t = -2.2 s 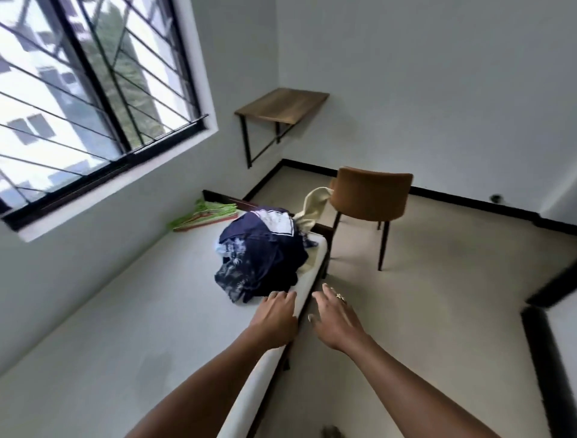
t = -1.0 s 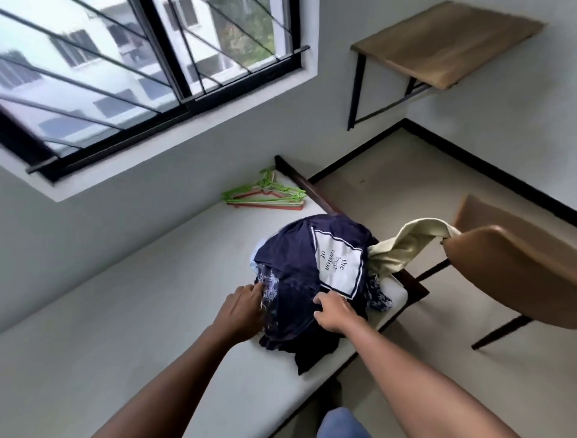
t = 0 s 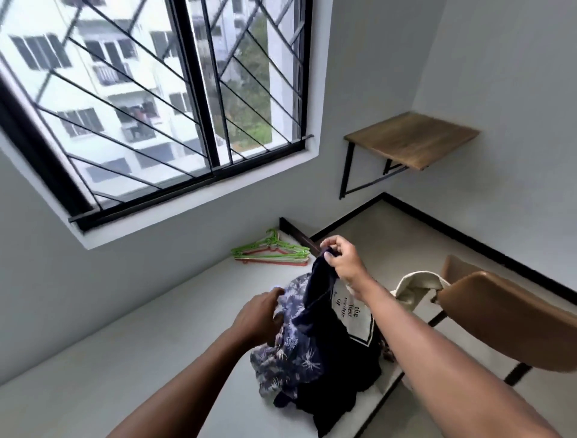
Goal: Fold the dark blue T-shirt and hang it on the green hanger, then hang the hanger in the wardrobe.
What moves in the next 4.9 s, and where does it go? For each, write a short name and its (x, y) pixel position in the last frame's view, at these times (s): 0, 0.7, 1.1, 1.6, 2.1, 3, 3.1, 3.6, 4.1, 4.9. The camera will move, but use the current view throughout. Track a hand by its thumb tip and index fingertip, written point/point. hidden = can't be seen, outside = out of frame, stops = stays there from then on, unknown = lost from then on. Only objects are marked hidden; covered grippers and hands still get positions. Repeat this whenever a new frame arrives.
dark blue T-shirt: (335, 312) (350, 338) (331, 386) (250, 396) outside outside outside outside outside (165, 334)
left hand: (282, 310)/(283, 289) (338, 277)/(339, 256) (362, 385)/(334, 342) outside/(64, 399) outside outside outside unknown
right hand: (328, 259)/(323, 252) (364, 170)/(365, 150) (316, 313)/(322, 296) outside outside outside outside outside outside (218, 272)/(215, 268)

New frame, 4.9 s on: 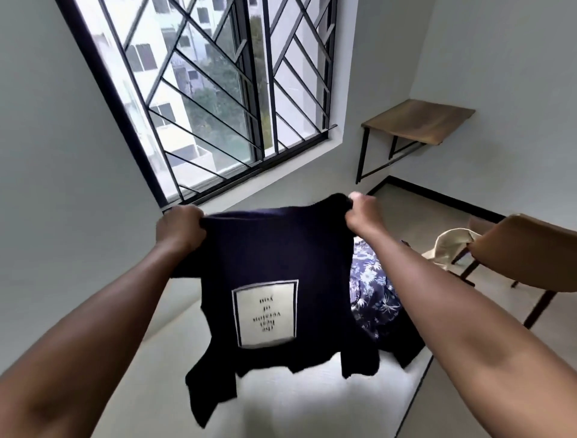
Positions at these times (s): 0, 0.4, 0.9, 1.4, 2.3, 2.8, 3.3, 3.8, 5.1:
dark blue T-shirt: (278, 289) (245, 246) (224, 387) (229, 432) (247, 412) (252, 400) (249, 404) (245, 413) (237, 403)
left hand: (196, 234)/(200, 229) (146, 225)/(160, 219) outside outside (266, 400)/(269, 380) (274, 396)/(273, 379) (271, 399)/(269, 381) (260, 383)/(259, 379) (240, 356)/(237, 361)
right hand: (355, 214)/(349, 213) (331, 199)/(342, 209) outside outside (302, 346)/(316, 345) (343, 355)/(342, 363) (331, 356)/(336, 360) (303, 387)/(306, 387) outside

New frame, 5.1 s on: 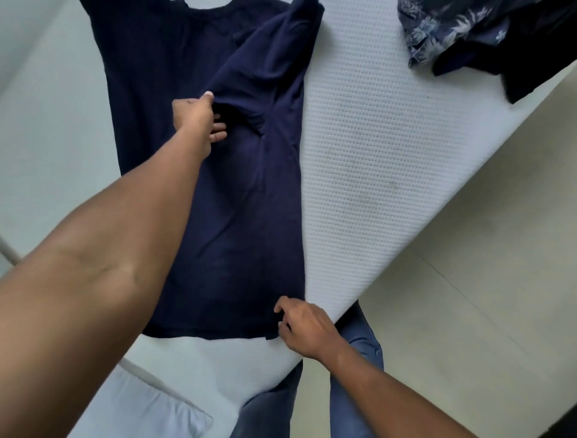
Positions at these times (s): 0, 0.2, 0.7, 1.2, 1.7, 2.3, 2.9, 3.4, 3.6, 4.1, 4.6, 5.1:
dark blue T-shirt: (221, 167) (221, 172) (221, 180) (211, 184) (216, 193) (222, 165) (215, 157) (209, 163) (203, 165) (212, 178) (202, 171) (222, 164)
left hand: (207, 94)/(204, 103) (222, 103)/(215, 111) (228, 152)/(221, 145) (271, 322)/(256, 334) (233, 205)/(228, 210) (235, 103)/(222, 107) (207, 93)/(209, 102) (215, 81)/(208, 81) (252, 92)/(247, 80) (154, 182)/(152, 179) (95, 120)/(116, 136) (194, 128)/(200, 118)
right hand: (281, 319)/(279, 306) (301, 330)/(294, 315) (314, 364)/(302, 346) (294, 315)/(309, 305) (316, 196)/(319, 198) (263, 45)/(267, 38) (289, 17)/(271, 16) (222, 31)/(234, 33) (263, 2)/outside (213, 98)/(207, 89) (162, 106)/(165, 94) (213, 79)/(218, 74)

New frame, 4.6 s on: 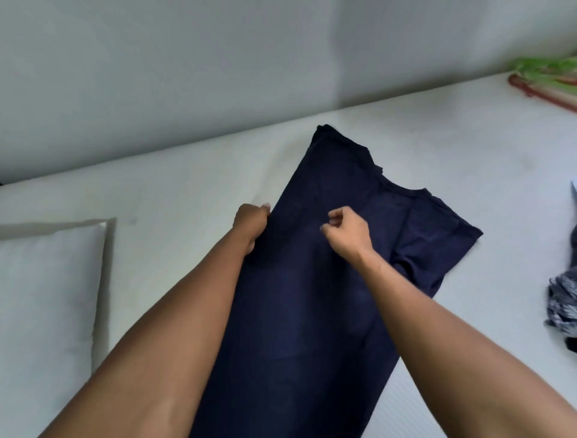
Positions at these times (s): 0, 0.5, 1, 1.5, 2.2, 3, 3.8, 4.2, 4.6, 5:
dark blue T-shirt: (316, 289) (339, 298) (341, 293) (314, 282) (310, 300) (323, 325) (321, 326) (327, 319) (321, 327) (320, 320)
left hand: (269, 203)/(268, 217) (345, 262)/(351, 255) (332, 203)/(325, 207) (215, 179)/(213, 176) (243, 323)/(226, 301) outside outside outside (178, 423)/(198, 414) (166, 414)/(164, 415)
right hand: (325, 226)/(330, 217) (378, 234)/(383, 231) (382, 219)/(388, 215) (363, 230)/(367, 222) (344, 204)/(359, 215) (393, 277)/(415, 272) (297, 323)/(308, 339) (239, 409)/(258, 395) (238, 412)/(232, 412) (216, 435)/outside

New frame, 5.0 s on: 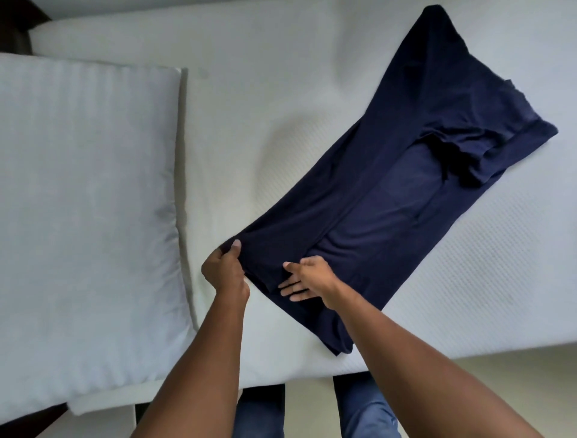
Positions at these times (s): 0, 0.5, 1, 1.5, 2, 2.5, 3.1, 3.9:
dark blue T-shirt: (388, 185) (380, 188) (387, 182) (410, 161) (417, 156) (395, 178) (378, 183) (405, 155)
left hand: (241, 245)/(240, 245) (234, 245)/(206, 245) (370, 153)/(371, 142) (419, 33)/(410, 36) (406, 61)/(406, 42) (271, 263)/(262, 297) (383, 197)/(384, 197) (425, 120)/(429, 117)
right hand: (284, 265)/(287, 277) (341, 215)/(337, 220) (445, 152)/(461, 133) (494, 105)/(511, 103) (540, 106)/(533, 118) (424, 169)/(421, 160) (478, 152)/(471, 154) (516, 56)/(520, 53)

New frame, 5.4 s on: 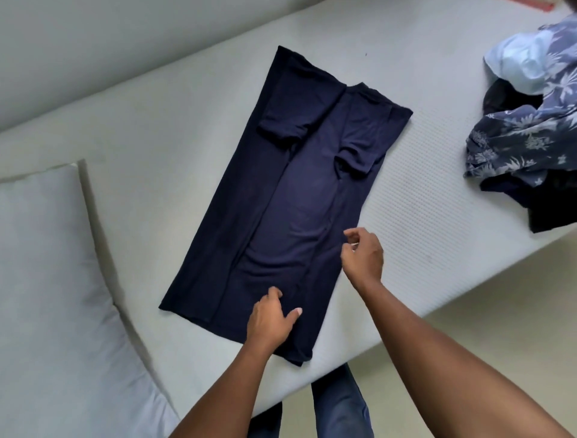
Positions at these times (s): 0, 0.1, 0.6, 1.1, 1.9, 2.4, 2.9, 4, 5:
thin metal wire hanger: hidden hidden hidden hidden hidden hidden hidden outside (473, 20)
left hand: (296, 308)/(283, 300) (285, 311)/(282, 313) (275, 334)/(273, 328) (272, 322)/(272, 314) (275, 316)/(265, 316) (420, 153)/(410, 156) (458, 48)/(452, 27) (445, 82)/(434, 58) (445, 82)/(436, 56)
right hand: (348, 247)/(345, 234) (334, 251)/(327, 239) (312, 352)/(302, 339) (329, 334)/(324, 330) (346, 333)/(342, 338) (461, 180)/(454, 184) outside outside outside

